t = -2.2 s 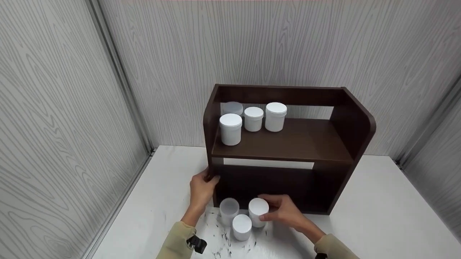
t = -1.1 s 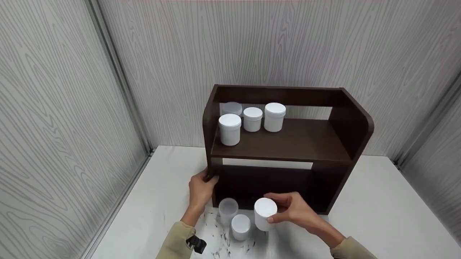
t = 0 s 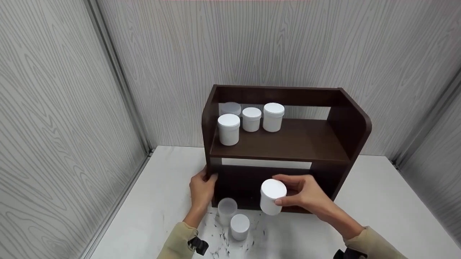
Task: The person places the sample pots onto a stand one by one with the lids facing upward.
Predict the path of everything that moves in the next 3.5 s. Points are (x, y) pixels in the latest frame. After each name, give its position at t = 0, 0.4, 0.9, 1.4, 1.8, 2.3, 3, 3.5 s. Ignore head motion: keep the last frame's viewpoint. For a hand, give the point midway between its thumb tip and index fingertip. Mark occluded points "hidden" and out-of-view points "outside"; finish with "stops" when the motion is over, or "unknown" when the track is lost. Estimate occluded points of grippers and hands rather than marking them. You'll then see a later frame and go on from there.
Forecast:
tall white sample pot: (272, 196) (275, 188) (279, 174) (285, 159) (290, 145) (296, 133) (299, 122) (297, 120)
right hand: (270, 187) (274, 177) (277, 164) (285, 148) (289, 134) (296, 121) (298, 109) (296, 108)

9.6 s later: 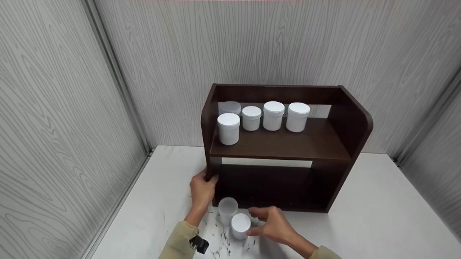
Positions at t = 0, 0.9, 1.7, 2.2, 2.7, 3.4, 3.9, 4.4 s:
short white sample pot: (241, 226) (241, 226) (244, 226) (245, 226) (250, 226) (262, 220) (265, 214) (266, 209)
right hand: (244, 216) (238, 219) (241, 218) (242, 218) (248, 217) (259, 213) (261, 207) (263, 201)

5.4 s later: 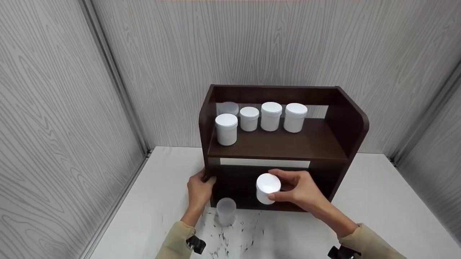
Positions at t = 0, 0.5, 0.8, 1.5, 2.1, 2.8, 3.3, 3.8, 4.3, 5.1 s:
short white sample pot: (268, 189) (268, 178) (268, 169) (267, 149) (260, 137) (255, 133) stops
right hand: (265, 180) (265, 169) (266, 160) (264, 140) (258, 127) (252, 122) (248, 123) (249, 123) (253, 123) (278, 138)

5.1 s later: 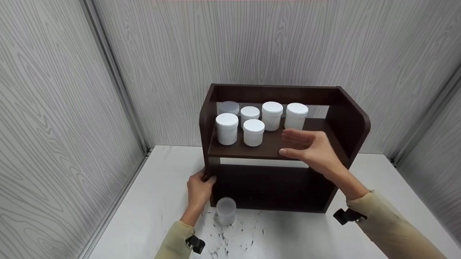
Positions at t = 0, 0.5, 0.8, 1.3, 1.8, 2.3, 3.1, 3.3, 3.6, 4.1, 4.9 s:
right hand: (279, 138) (293, 168) (296, 186) (300, 207) (294, 216) (278, 220) (250, 209) (245, 207) (239, 204) (232, 201) (226, 202)

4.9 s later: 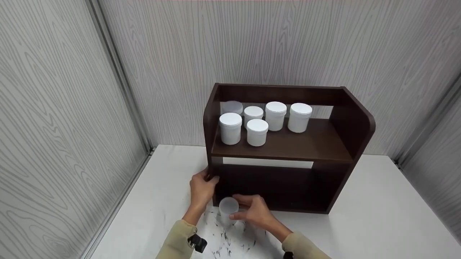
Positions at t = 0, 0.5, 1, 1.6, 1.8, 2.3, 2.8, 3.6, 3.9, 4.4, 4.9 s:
translucent sample pot: (229, 211) (229, 211) (231, 213) (231, 213) (231, 213) (233, 215) (238, 218) (245, 221) (247, 222) (251, 221) (254, 221)
right hand: (229, 202) (227, 202) (229, 204) (228, 204) (228, 204) (230, 205) (235, 207) (243, 212) (245, 211) (249, 211) (252, 211)

